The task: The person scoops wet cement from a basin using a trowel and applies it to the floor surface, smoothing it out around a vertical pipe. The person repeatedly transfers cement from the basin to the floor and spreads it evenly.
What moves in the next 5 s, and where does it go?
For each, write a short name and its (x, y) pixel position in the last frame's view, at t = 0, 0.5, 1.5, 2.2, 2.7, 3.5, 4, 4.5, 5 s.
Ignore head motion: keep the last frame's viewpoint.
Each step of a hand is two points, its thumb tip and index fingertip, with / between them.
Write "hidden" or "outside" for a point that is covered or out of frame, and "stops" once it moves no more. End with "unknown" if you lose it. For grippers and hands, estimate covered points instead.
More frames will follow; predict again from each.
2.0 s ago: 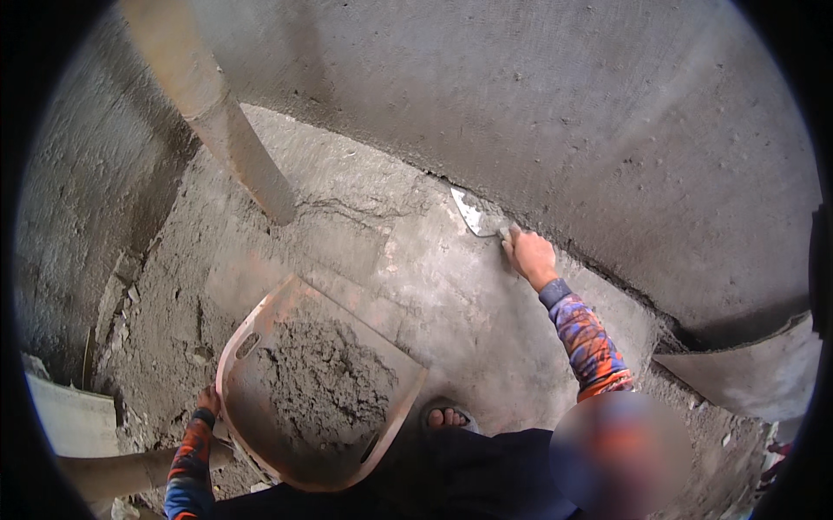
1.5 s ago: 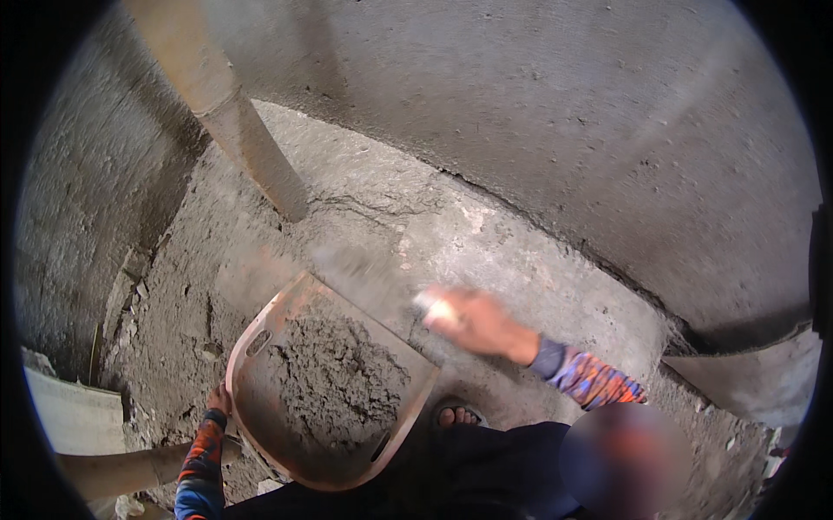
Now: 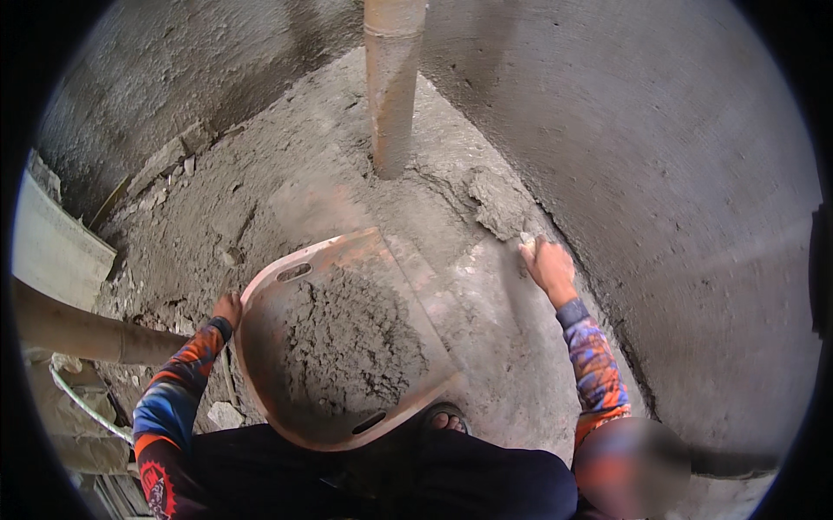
metal trowel with pale handle: (505, 217) (421, 238) (469, 234) (476, 213) (479, 198) (454, 244) (330, 390) (402, 329) (472, 274)
left hand: (237, 292)/(235, 299) (237, 296)/(236, 305) (233, 300)/(235, 309) (251, 283)/(250, 283) (255, 295)/(252, 291) (268, 266)/(263, 269) (269, 264)/(263, 277) (285, 258)/(282, 264) (282, 259)/(281, 267)
right hand: (522, 248)/(540, 247) (463, 284)/(469, 262) (491, 253)/(503, 253) (495, 228)/(513, 227) (496, 210)/(516, 206) (493, 271)/(522, 262) (358, 387)/(386, 409) (427, 343)/(455, 341) (497, 300)/(520, 296)

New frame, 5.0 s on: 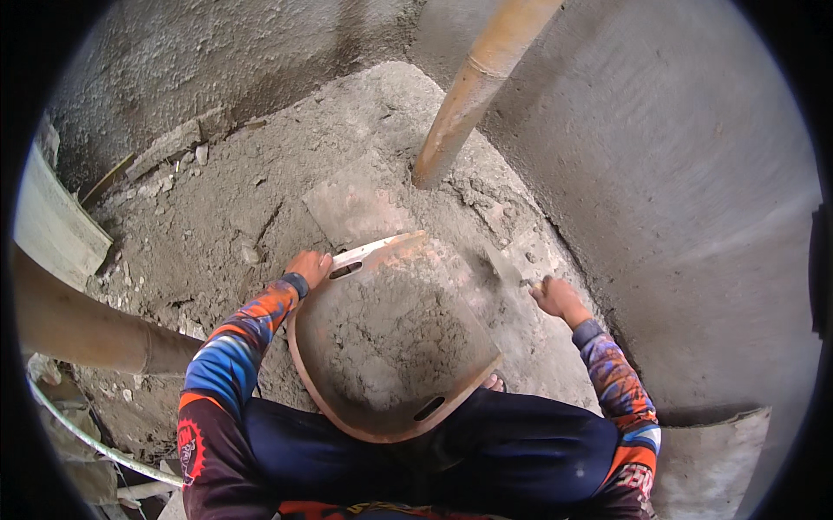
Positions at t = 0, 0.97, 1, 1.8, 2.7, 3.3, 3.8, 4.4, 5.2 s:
metal trowel with pale handle: (509, 272) (506, 227) (504, 227) (504, 194) (486, 233) (497, 205) (492, 184) (522, 177) (441, 275)
right hand: (532, 292)/(547, 289) (522, 244)/(531, 244) (522, 245)/(531, 245) (518, 209)/(529, 210) (516, 264)/(522, 249) (509, 216)/(517, 218) (497, 193)/(506, 197) (537, 202)/(550, 199) (488, 303)/(492, 283)

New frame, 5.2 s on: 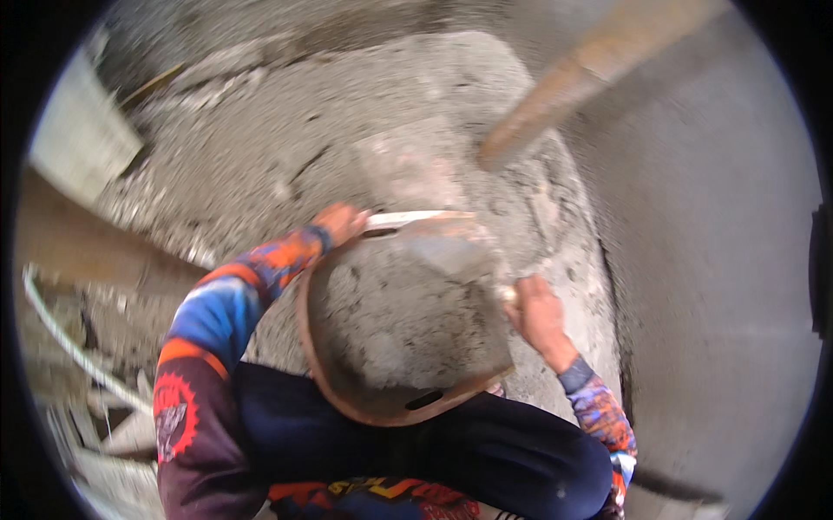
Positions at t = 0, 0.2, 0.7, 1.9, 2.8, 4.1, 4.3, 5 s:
metal trowel with pale handle: (469, 264) (484, 243) (532, 251) (526, 223) (534, 212) (521, 286) (534, 289) (545, 296)
orange plastic basin with cement: (404, 318) (393, 317) (381, 312) (372, 308) (379, 308) (391, 311) (388, 308) (379, 310)
left hand: (368, 216)/(353, 228) (350, 216)/(336, 224) (340, 213)/(328, 221) (335, 214)/(324, 220) (339, 218)/(328, 225) (343, 217)/(333, 223) (341, 214)/(331, 220) (335, 217)/(329, 220)
right hand: (510, 307)/(521, 288) (502, 294)/(519, 283) (535, 274)/(532, 281) (519, 225)/(520, 237) (535, 218)/(534, 224) (525, 330)/(532, 322) (535, 325)/(538, 324) (521, 303)/(526, 303)

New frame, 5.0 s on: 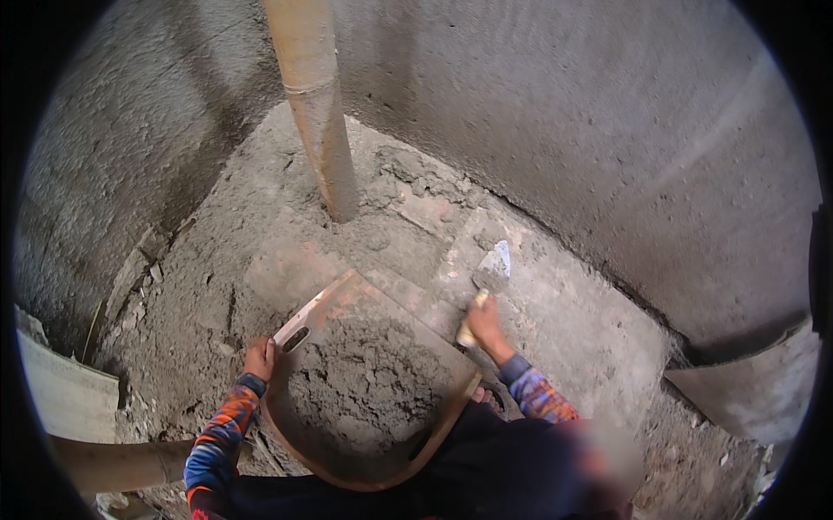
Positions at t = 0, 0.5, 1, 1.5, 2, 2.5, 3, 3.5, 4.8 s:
metal trowel with pale handle: (491, 278) (464, 224) (456, 221) (442, 258) (456, 279) (428, 276) (428, 230) (444, 226) (450, 218)
left hand: (271, 340)/(272, 343) (278, 337)/(280, 341) (273, 342)/(274, 346) (274, 342)/(275, 345) (274, 342)/(276, 344) (419, 287)/(425, 309) (434, 253)/(428, 256) (438, 250)/(432, 248) (444, 246)/(437, 231)
right hand: (472, 301)/(480, 295) (440, 232)/(451, 231) (441, 231)/(444, 230) (443, 304)/(449, 284) (475, 322)/(484, 303) (434, 298)/(437, 296) (456, 275)/(443, 273) (474, 338)/(461, 342) (478, 340)/(461, 342)

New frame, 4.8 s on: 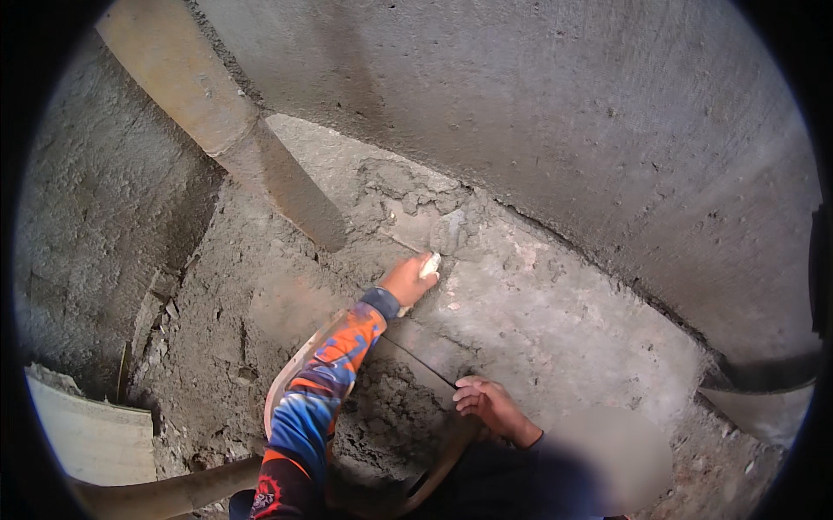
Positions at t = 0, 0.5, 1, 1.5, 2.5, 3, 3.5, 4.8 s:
metal trowel with pale handle: (444, 242) (482, 270) (435, 255) (438, 265) (446, 346) (510, 276) (530, 243) (545, 267)
left hand: (437, 278)/(431, 257) (467, 318)/(458, 291) (428, 293)/(420, 275) (430, 302)/(426, 284) (481, 387)/(458, 363) (380, 371)/(376, 345) (253, 360)/(252, 353) (278, 382)/(278, 383)
right hand: (477, 384)/(459, 385) (477, 387)/(461, 388) (477, 388)/(463, 388) (475, 392)/(461, 392) (461, 372)/(464, 363) (526, 296)/(534, 293) (545, 259)/(561, 256) (565, 301)/(583, 295)

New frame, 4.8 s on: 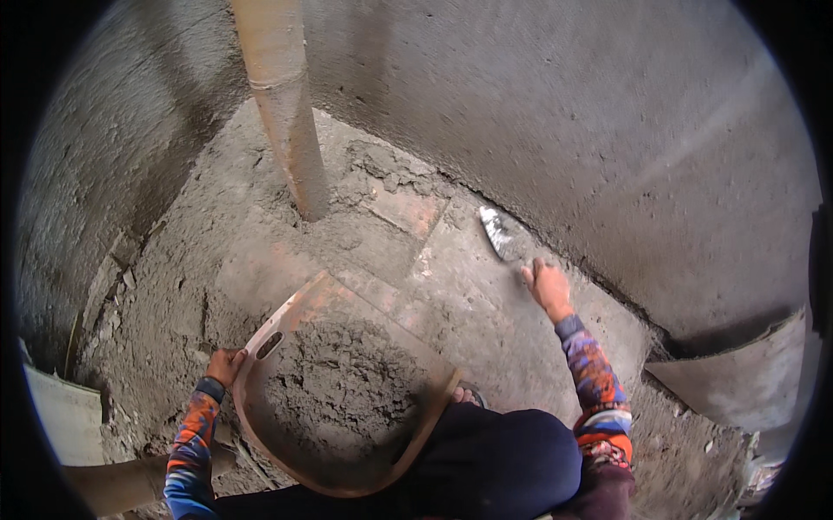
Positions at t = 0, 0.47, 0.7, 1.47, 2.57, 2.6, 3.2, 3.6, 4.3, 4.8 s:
metal trowel with pale handle: (505, 243) (451, 260) (472, 212) (443, 267) (433, 192) (429, 190) (425, 187) (426, 181) (423, 180) (335, 312)
left hand: (244, 352)/(241, 355) (243, 353)/(244, 353) (240, 356)/(241, 356) (245, 353)/(246, 353) (253, 346)/(252, 360) (253, 347)/(252, 360) (253, 340)/(251, 351) (254, 339)/(254, 350) (254, 340)/(254, 348) (253, 334)/(257, 344)
right hand: (523, 271)/(538, 268) (478, 270)/(490, 270) (489, 225)/(501, 229) (478, 279)/(488, 273) (444, 198)/(462, 197) (444, 197)/(462, 196) (438, 197)/(457, 194) (432, 190)/(451, 190) (446, 196)/(469, 188) (389, 310)/(396, 288)

